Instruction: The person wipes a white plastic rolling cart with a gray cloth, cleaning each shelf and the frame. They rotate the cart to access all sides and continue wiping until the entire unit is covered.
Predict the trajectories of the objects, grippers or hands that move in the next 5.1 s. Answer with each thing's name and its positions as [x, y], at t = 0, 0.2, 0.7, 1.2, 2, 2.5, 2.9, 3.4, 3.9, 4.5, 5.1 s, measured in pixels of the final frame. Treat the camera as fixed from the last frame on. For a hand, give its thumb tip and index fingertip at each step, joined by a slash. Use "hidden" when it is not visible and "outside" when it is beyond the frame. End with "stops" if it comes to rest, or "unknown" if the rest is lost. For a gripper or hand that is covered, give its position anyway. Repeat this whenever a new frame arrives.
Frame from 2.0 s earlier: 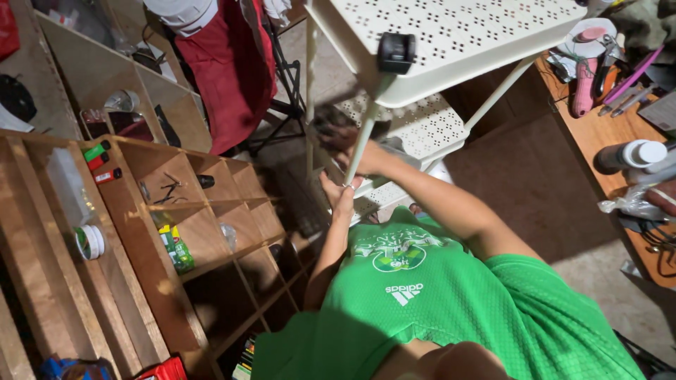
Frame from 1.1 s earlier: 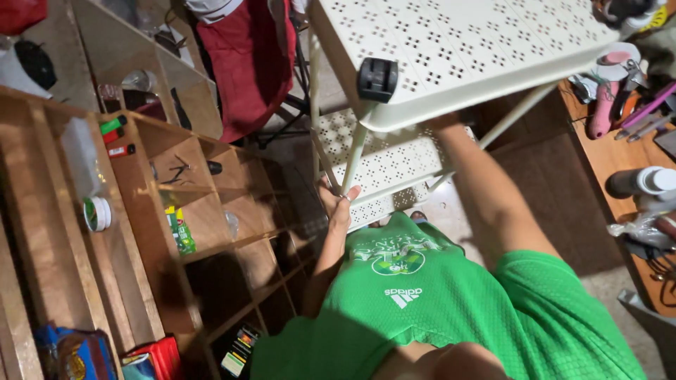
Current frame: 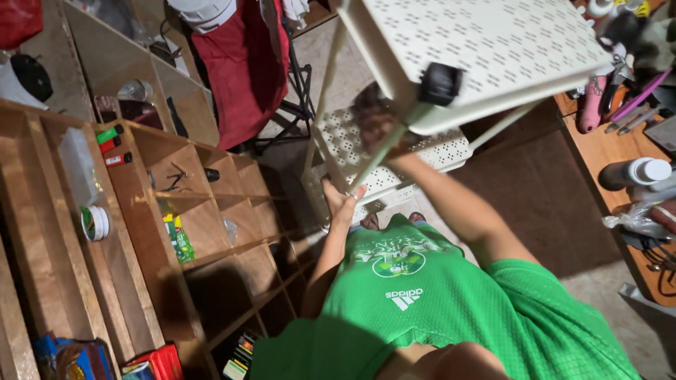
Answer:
white plastic rolling cart: [399, 129] [397, 130] [392, 131] [395, 133] [398, 131] [402, 134] [402, 139] [406, 139] [396, 131] [387, 126] [385, 122]
gray cloth: [370, 109] [408, 126] hidden hidden hidden [350, 153] [342, 138] [350, 140] hidden hidden [441, 106]
left hand: [363, 186]/[339, 168] [358, 188]/[335, 170] [358, 190]/[330, 171] [362, 195]/[349, 173] [361, 190]/[339, 167] [360, 190]/[352, 171] [363, 191]/[343, 168] [363, 195]/[352, 178] [361, 190]/[333, 171] [354, 187]/[328, 171] [352, 179]/[328, 164]
right hand: [357, 134]/[353, 118] [358, 133]/[354, 118] [406, 92]/[396, 85] [404, 99]/[393, 93] [389, 110]/[383, 97] [353, 178]/[340, 166] [342, 162]/[335, 153] [346, 154]/[336, 144] [382, 134]/[379, 125] [438, 124]/[436, 110] [448, 130]/[443, 121]

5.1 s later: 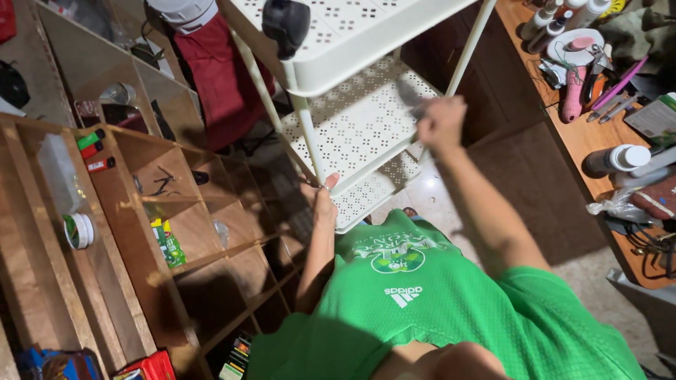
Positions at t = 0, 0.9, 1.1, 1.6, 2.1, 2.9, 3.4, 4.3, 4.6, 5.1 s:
white plastic rolling cart: [363, 118] [357, 104] [358, 103] [358, 99] [357, 92] [352, 81] [335, 71] [319, 60] [320, 63] [369, 62]
gray cloth: [415, 97] [427, 71] [428, 75] [373, 117] [364, 122] [436, 141] [417, 148] [383, 161] [435, 171] [408, 105]
left hand: [336, 178]/[310, 165] [331, 163]/[315, 148] [336, 162]/[315, 148] [323, 157]/[315, 144] [324, 154]/[314, 143] [313, 152]/[302, 137] [308, 139]/[301, 125] [297, 128]/[297, 114] [300, 129]/[291, 118] [325, 139]/[319, 124]
right hand: [424, 120]/[418, 112] [434, 105]/[431, 89] [424, 111]/[425, 92] [382, 128]/[389, 125] [369, 146]/[373, 137] [436, 125]/[435, 117] [376, 172]/[372, 167] [385, 180]/[385, 168] [426, 161]/[433, 156] [408, 112]/[407, 92]

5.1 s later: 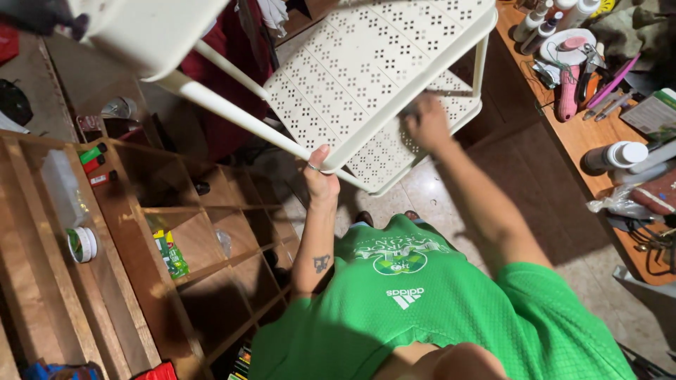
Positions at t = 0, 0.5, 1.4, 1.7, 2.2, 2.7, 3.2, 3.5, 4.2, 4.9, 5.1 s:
white plastic rolling cart: [370, 72] [395, 79] [409, 91] [395, 84] [383, 85] [377, 76] [360, 77] [363, 73] [351, 88] [372, 90] [368, 100]
gray cloth: [409, 114] hidden hidden hidden [450, 112] [376, 161] [391, 148] [375, 170] [468, 118] [376, 145] [449, 87]
left hand: [324, 148]/[318, 132] [325, 163]/[321, 146] [326, 168]/[319, 147] [332, 162]/[320, 142] [319, 165]/[305, 145] [316, 156]/[307, 137] [313, 158]/[299, 137] [313, 157]/[301, 137] [311, 168]/[298, 151] [340, 167]/[322, 155] [342, 174]/[315, 157]
right hand: [408, 121]/[408, 101] [422, 111]/[421, 106] [429, 121]/[429, 104] [386, 165]/[376, 151] [442, 115]/[443, 101] [387, 179]/[375, 162] [398, 166]/[391, 151] [393, 186]/[379, 170] [482, 125]/[481, 107] [388, 164]/[384, 141] [460, 104]/[462, 77]

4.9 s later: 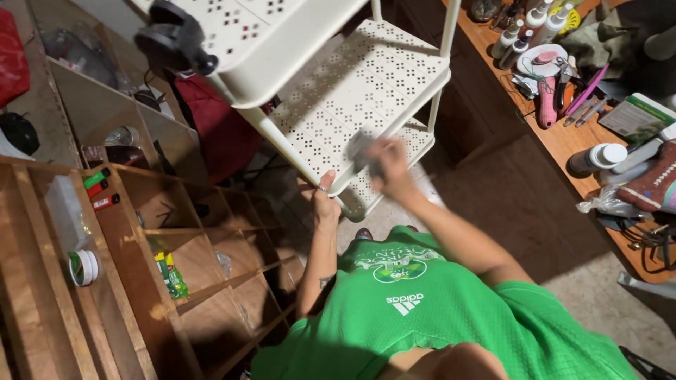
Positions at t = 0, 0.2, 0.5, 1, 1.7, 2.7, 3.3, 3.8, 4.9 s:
white plastic rolling cart: [357, 100] [354, 111] [369, 119] [376, 129] [384, 132] [385, 145] [383, 143] [394, 144] [373, 132]
gray cloth: [363, 151] [427, 92] [399, 108] [415, 93] hidden hidden hidden [325, 138] [345, 178]
left hand: [331, 175]/[313, 165] [333, 182]/[306, 167] [346, 188]/[328, 170] [341, 193]/[324, 174] [351, 196]/[330, 178] [351, 204]/[337, 187] [348, 204]/[331, 188] [352, 202]/[337, 183] [340, 194]/[324, 180]
right hand: [376, 169]/[369, 146] [439, 108]/[438, 83] [402, 133]/[389, 109] [410, 106]/[403, 89] [377, 113]/[374, 102] [381, 101]/[379, 86] [395, 96]/[391, 90] [322, 162]/[312, 143] [356, 192]/[337, 175]

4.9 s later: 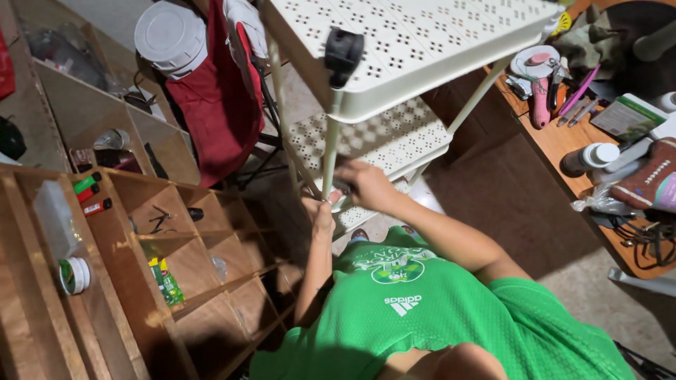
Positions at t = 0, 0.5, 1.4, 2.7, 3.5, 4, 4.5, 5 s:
white plastic rolling cart: [372, 132] [365, 129] [364, 126] [357, 129] [359, 135] [363, 135] [368, 132] [407, 133]
gray cloth: [344, 177] [424, 122] [358, 159] [401, 126] [492, 4] [449, 76] [445, 144] [450, 168]
left hand: [339, 194]/[322, 180] [335, 191]/[315, 174] [338, 191]/[314, 172] [320, 188]/[315, 175] [320, 193]/[311, 180] [321, 194]/[311, 180] [272, 172]/[262, 147] [243, 120]/[272, 117]
right hand: [355, 192]/[336, 175] [425, 134]/[420, 120] [378, 187]/[355, 166] [399, 139]/[401, 131] outside [447, 70]/[458, 62] [448, 134]/[450, 116] [450, 168]/[443, 153]

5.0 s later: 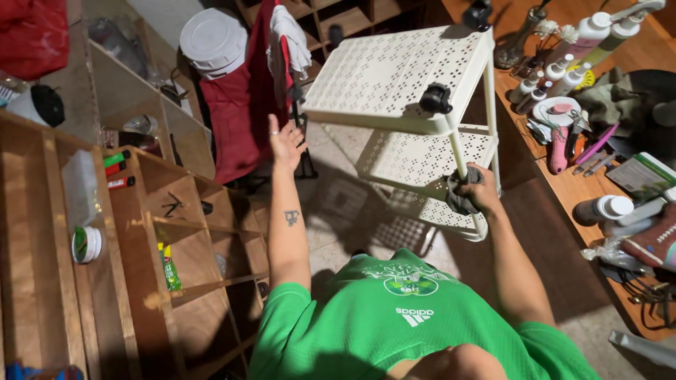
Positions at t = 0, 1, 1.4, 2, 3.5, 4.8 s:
white plastic rolling cart: [425, 153] [374, 172] [387, 167] [393, 166] [374, 158] [396, 160]
gray cloth: [463, 192] [465, 134] [390, 152] [466, 131] [488, 162] [416, 127]
left hand: [270, 117]/[296, 118] [321, 152]/[325, 142] [339, 158]/[347, 147] [328, 154]/[336, 143] [315, 172]/[322, 179] [336, 191]/[342, 184]
right hand: [462, 192]/[458, 177] [465, 139]/[478, 119] [378, 167]/[392, 146] [457, 138]/[456, 134] [512, 150]/[494, 137] [427, 151]/[409, 134]

